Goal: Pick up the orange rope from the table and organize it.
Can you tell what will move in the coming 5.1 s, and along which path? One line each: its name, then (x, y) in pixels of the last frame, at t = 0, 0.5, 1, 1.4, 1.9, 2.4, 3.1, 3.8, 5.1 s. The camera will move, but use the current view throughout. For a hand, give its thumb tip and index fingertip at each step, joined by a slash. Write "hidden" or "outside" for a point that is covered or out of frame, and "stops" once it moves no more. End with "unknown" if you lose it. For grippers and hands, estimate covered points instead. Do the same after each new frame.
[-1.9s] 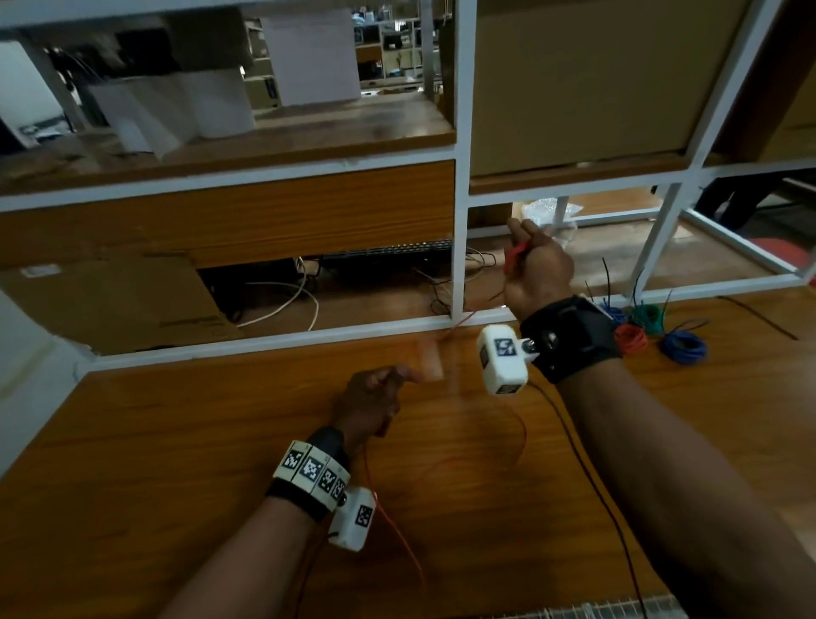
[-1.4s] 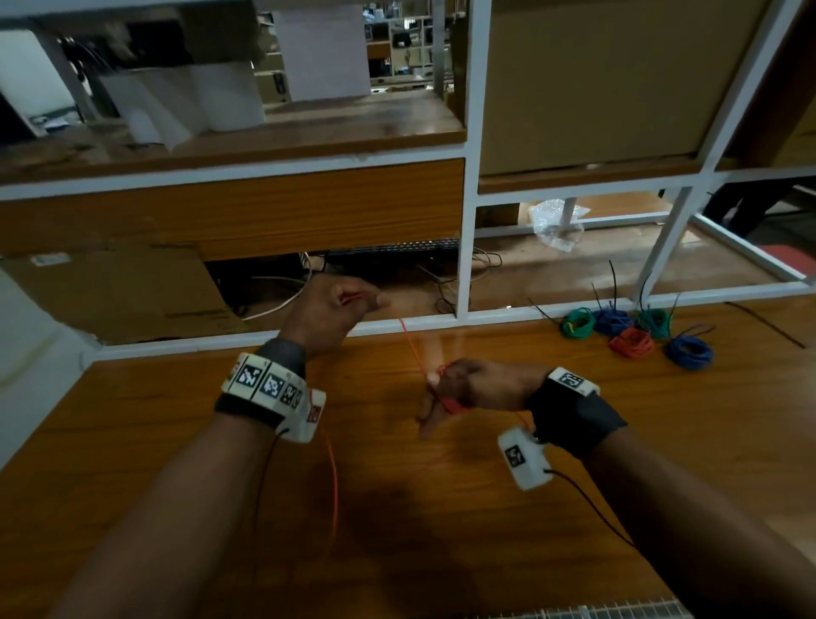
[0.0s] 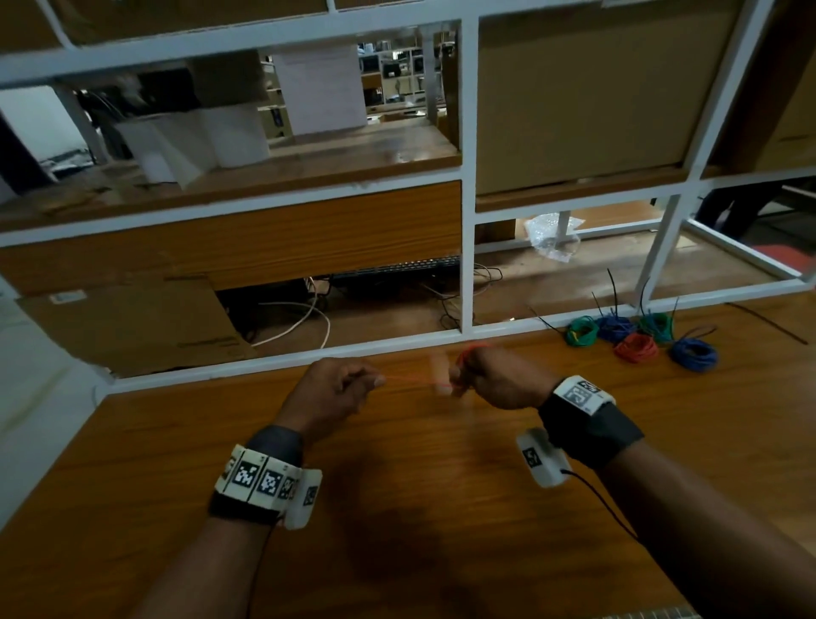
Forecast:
orange rope: (467, 356) (436, 430) (454, 291) (501, 312) (429, 432) (457, 302) (450, 423) (473, 282) (480, 295)
left hand: (379, 375)/(383, 381) (387, 336)/(393, 332) (438, 363)/(448, 364) (406, 405)/(410, 407) (361, 313)/(363, 311) (415, 376)/(428, 384) (370, 366)/(373, 366) (422, 387)/(431, 381) (439, 412)/(452, 414)
right hand: (458, 372)/(456, 385) (417, 424)/(421, 463) (478, 252)/(444, 253) (476, 318)/(475, 331) (413, 431)/(411, 466) (474, 260)/(435, 257) (430, 415)/(432, 454) (495, 248)/(464, 243) (472, 282)/(451, 284)

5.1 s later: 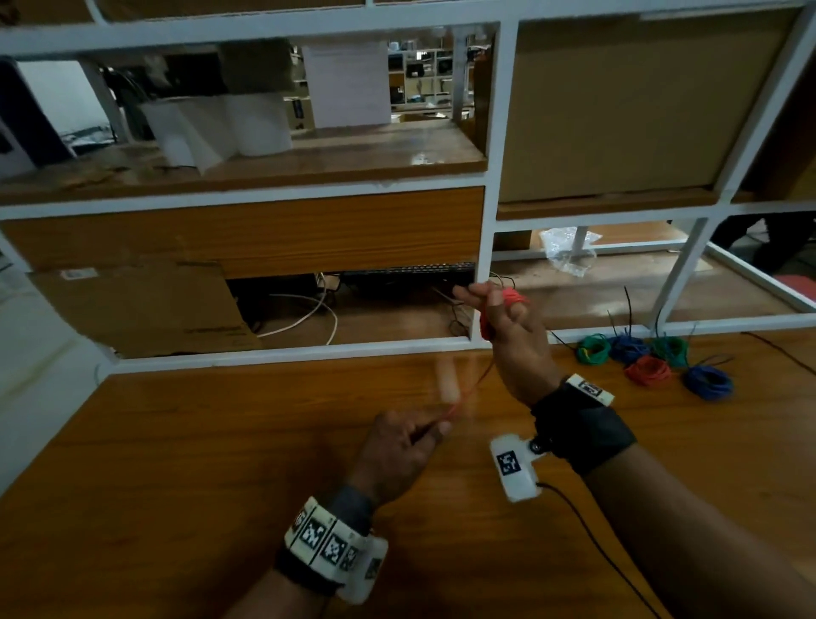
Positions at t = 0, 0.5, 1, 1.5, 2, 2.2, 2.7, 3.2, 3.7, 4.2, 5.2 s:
orange rope: (500, 306) (444, 432) (438, 344) (482, 353) (445, 396) (458, 394) (460, 400) (478, 411) (468, 413) (452, 425) (611, 405)
left hand: (448, 424)/(461, 427) (388, 374)/(390, 369) (436, 397)/(439, 403) (383, 386)/(388, 393) (413, 383)/(418, 393) (431, 422)/(439, 427) (446, 378)/(449, 334) (458, 388)/(477, 397) (450, 398)/(466, 409) (451, 398)/(461, 407) (600, 388)/(602, 384)
right hand: (492, 292)/(469, 293) (436, 439)/(432, 473) (458, 308)/(416, 308) (459, 354)/(452, 378) (436, 389)/(418, 410) (456, 385)/(448, 400) (455, 406)/(454, 422) (480, 378)/(483, 403) (462, 381)/(464, 408) (449, 404)/(446, 403) (635, 397)/(632, 392)

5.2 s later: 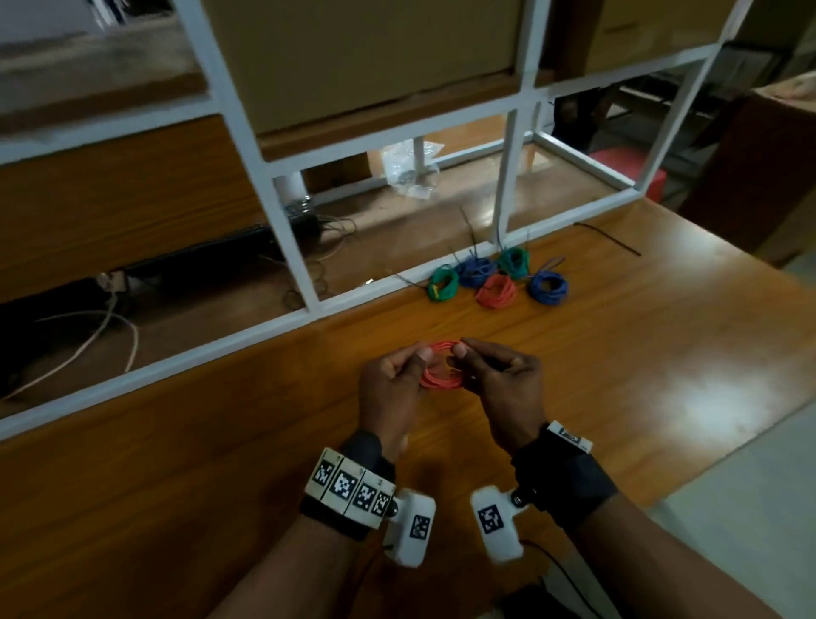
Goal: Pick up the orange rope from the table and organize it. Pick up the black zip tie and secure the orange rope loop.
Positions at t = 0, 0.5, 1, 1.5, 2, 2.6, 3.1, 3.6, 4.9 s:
orange rope: (442, 365) (542, 304) (549, 274) (546, 269) (518, 281) (490, 281) (451, 284) (469, 297) (476, 301)
black zip tie: (608, 236) (608, 236) (607, 228) (596, 235) (579, 279) (541, 321) (465, 299) (464, 305) (467, 306)
left hand: (427, 351)/(431, 343) (529, 287)/(526, 288) (535, 262)/(530, 259) (532, 258)/(529, 253) (501, 273)/(497, 267) (472, 292)/(472, 274) (433, 276)/(413, 256) (450, 287)/(444, 270) (459, 289)/(459, 271)
right hand: (464, 349)/(462, 342) (559, 285)/(553, 285) (632, 228)/(632, 231) (617, 244)/(619, 244) (575, 266)/(566, 266) (491, 291)/(481, 289) (499, 297)/(497, 285) (487, 273)/(486, 261) (495, 272)/(479, 258)

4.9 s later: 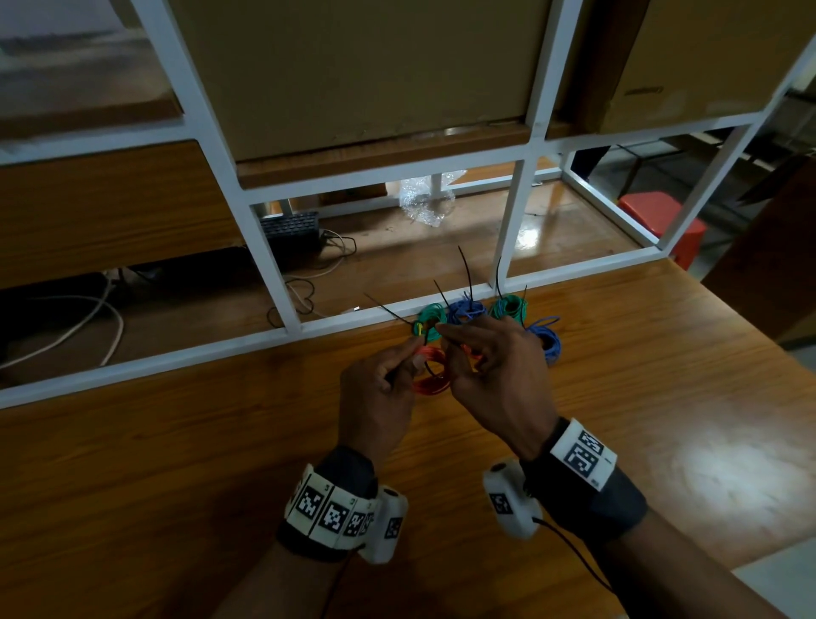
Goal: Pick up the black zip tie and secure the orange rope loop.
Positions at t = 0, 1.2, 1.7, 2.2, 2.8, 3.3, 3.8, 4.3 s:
orange rope: (432, 370) (429, 377) (429, 380) (455, 398) (471, 395) (473, 403) (439, 398) (588, 330)
black zip tie: (431, 366) (434, 350) (435, 359) (457, 360) (474, 346) (479, 352) (407, 327) (601, 286)
left hand: (415, 355)/(420, 334) (404, 375)/(423, 343) (406, 370)/(425, 340) (442, 375)/(449, 354) (464, 369)/(469, 347) (464, 374)/(472, 353) (420, 367)/(423, 363) (450, 387)/(450, 381)
right hand: (452, 346)/(441, 325) (462, 361)/(443, 344) (439, 363)/(436, 347) (457, 318)/(463, 325) (494, 269)/(488, 276) (499, 267)/(498, 270) (454, 370)/(456, 340) (610, 331)/(609, 330)

